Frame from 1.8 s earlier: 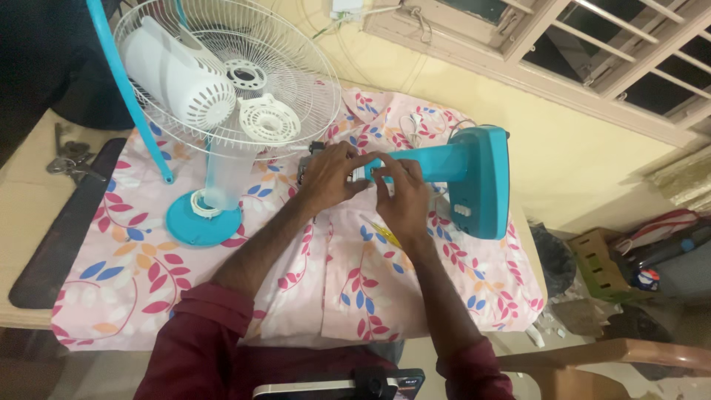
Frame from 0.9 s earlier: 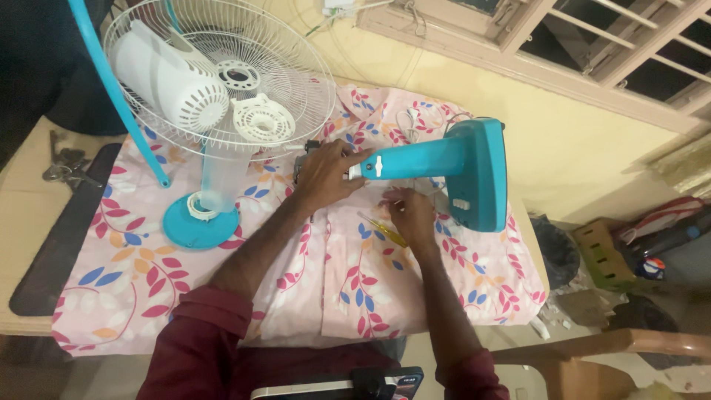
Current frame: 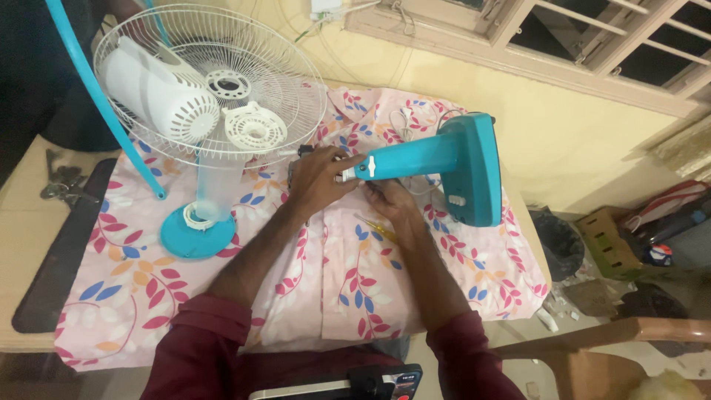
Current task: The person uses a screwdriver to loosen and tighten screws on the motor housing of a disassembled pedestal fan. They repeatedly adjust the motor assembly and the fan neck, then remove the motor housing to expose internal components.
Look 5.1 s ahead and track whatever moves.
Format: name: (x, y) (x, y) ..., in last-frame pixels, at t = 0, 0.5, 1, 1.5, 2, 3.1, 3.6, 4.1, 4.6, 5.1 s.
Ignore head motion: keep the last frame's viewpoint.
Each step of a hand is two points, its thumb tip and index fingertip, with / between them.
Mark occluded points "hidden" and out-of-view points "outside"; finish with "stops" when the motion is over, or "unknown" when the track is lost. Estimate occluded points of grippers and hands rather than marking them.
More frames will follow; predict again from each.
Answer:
teal fan stand with motor: (433, 157) (431, 158) (432, 155) (432, 156) (434, 178) (435, 182) stops
left hand: (359, 184)/(363, 157) (358, 182)/(358, 160) (361, 185)/(362, 165) (359, 195)/(363, 166) (344, 188)/(352, 160) (352, 193)/(359, 165) (349, 193)/(356, 163) (349, 196)/(354, 167) (348, 196)/(354, 181) (348, 196)/(354, 165)
right hand: (371, 171)/(370, 167) (368, 174)/(367, 167) (368, 180)/(365, 171) (365, 185)/(361, 174) (365, 190)/(360, 171) (363, 186)/(362, 174) (365, 182)/(360, 174) (367, 175)/(362, 168) (361, 177)/(359, 172) (360, 182)/(361, 172)

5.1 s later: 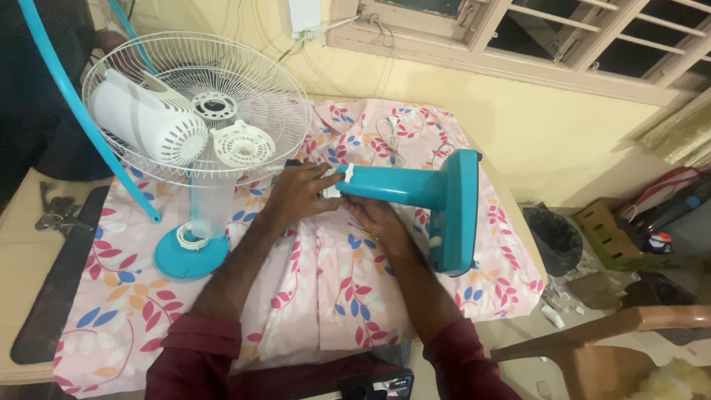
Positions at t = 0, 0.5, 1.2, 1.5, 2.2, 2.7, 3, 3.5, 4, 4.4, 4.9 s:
teal fan stand with motor: (423, 189) (424, 188) (423, 188) (423, 187) (424, 187) (422, 192) (417, 192) (416, 177) (408, 152) (363, 138) (406, 150)
left hand: (336, 204)/(340, 174) (337, 205)/(340, 176) (337, 202)/(339, 173) (338, 203)/(339, 174) (337, 202)/(338, 172) (339, 203)/(340, 172) (335, 200)/(336, 170) (335, 202)/(340, 179) (330, 198)/(334, 191) (308, 190)/(292, 172) (338, 186)/(331, 161)
right hand: (350, 190)/(350, 180) (352, 187)/(348, 184) (348, 189)/(345, 185) (348, 191)/(347, 182) (343, 199)/(339, 186) (343, 200)/(342, 182) (339, 203)/(338, 184) (339, 201)/(331, 192) (346, 189)/(332, 179) (331, 183)/(312, 170) (372, 174)/(364, 165)

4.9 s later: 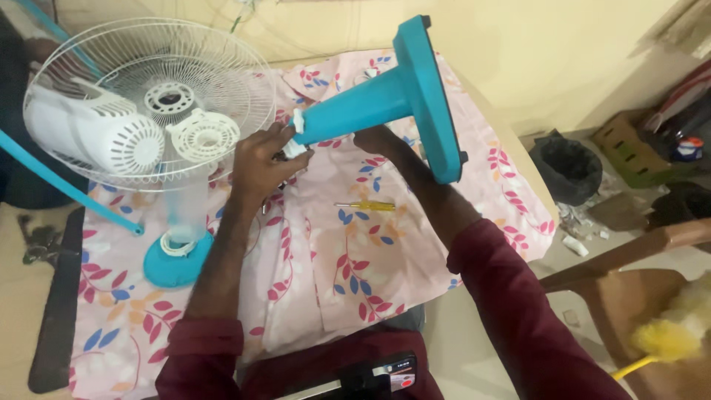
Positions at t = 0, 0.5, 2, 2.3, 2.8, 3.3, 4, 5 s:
teal fan stand with motor: (378, 103) (385, 121) (396, 142) (396, 139) (394, 139) (393, 140) (389, 141) (391, 105)
left hand: (309, 157)/(296, 130) (304, 163)/(296, 141) (307, 175)/(301, 143) (308, 175)/(301, 143) (306, 173)/(300, 141) (307, 170)/(301, 143) (305, 171)/(302, 136) (313, 151)/(311, 136)
right hand: (357, 134)/(346, 125) (326, 142)/(322, 129) (327, 155)/(325, 142) (324, 151)/(321, 143) (328, 142)/(320, 141) (335, 150)/(332, 143) (344, 147)/(316, 146) (342, 144)/(329, 138)

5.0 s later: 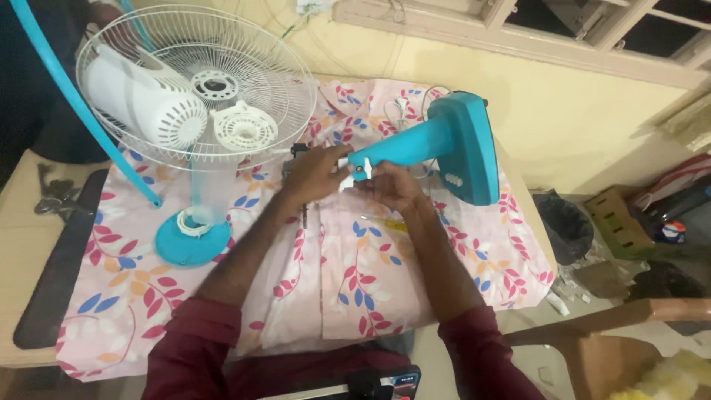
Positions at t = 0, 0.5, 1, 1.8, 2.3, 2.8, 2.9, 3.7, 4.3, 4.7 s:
yellow screwdriver: (389, 222) (389, 222) (389, 222) (378, 229) (327, 204) (326, 192) (331, 182) (328, 177) (362, 183) (387, 187)
left hand: (350, 170)/(350, 156) (358, 158)/(348, 166) (362, 157)/(353, 161) (362, 152)/(348, 164) (360, 155)/(349, 165) (359, 150)/(349, 159) (356, 148)/(349, 157) (345, 151)/(349, 149) (330, 150)/(347, 157) (350, 148)/(347, 157)
right hand: (376, 168)/(364, 161) (373, 170)/(367, 165) (375, 175)/(371, 166) (404, 235)/(403, 226) (374, 200)/(382, 192) (369, 191)/(375, 182) (366, 181)/(371, 172) (357, 168)/(360, 148) (351, 158)/(361, 161) (369, 177)/(368, 164)

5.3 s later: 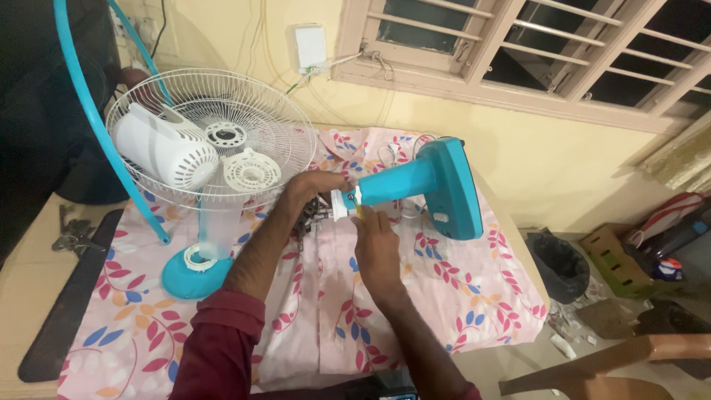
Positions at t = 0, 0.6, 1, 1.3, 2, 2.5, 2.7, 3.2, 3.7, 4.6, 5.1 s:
left hand: (352, 186)/(352, 190) (354, 188)/(347, 196) (356, 183)/(349, 192) (356, 182)/(347, 195) (344, 179)/(350, 184) (357, 187)/(348, 197) (354, 190)/(345, 200) (348, 194)/(347, 199) (354, 195)/(347, 202) stops
right hand: (355, 220)/(363, 208) (356, 214)/(364, 208) (353, 216)/(370, 209) (354, 207)/(369, 212) (347, 197)/(370, 200) (352, 201)/(368, 210) (358, 207)/(365, 203) (342, 211)/(353, 209) (348, 207)/(360, 205) stops

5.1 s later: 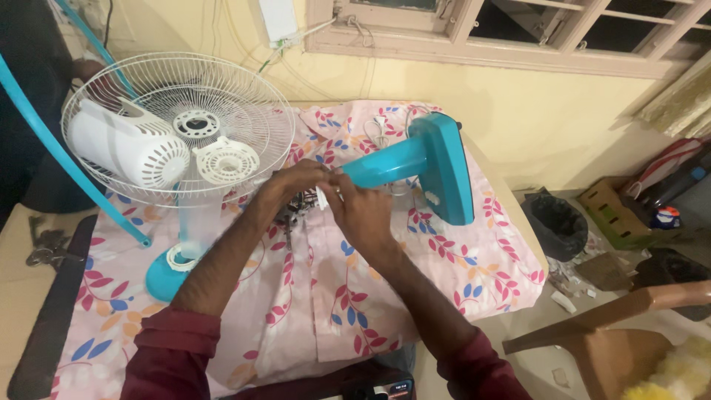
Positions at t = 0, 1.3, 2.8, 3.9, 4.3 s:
teal fan stand with motor: (402, 160) (394, 148) (392, 147) (377, 135) (374, 136)
yellow screwdriver: hidden (343, 185) (357, 190) (353, 185) (349, 200)
left hand: (337, 176)/(327, 183) (333, 172)/(325, 173) (311, 194)/(311, 168) (322, 197)/(308, 158) (331, 195)/(308, 157)
right hand: (323, 185)/(334, 175) (331, 180)/(348, 186) (346, 185)/(348, 182) (344, 186)/(352, 185) (340, 197)/(346, 193)

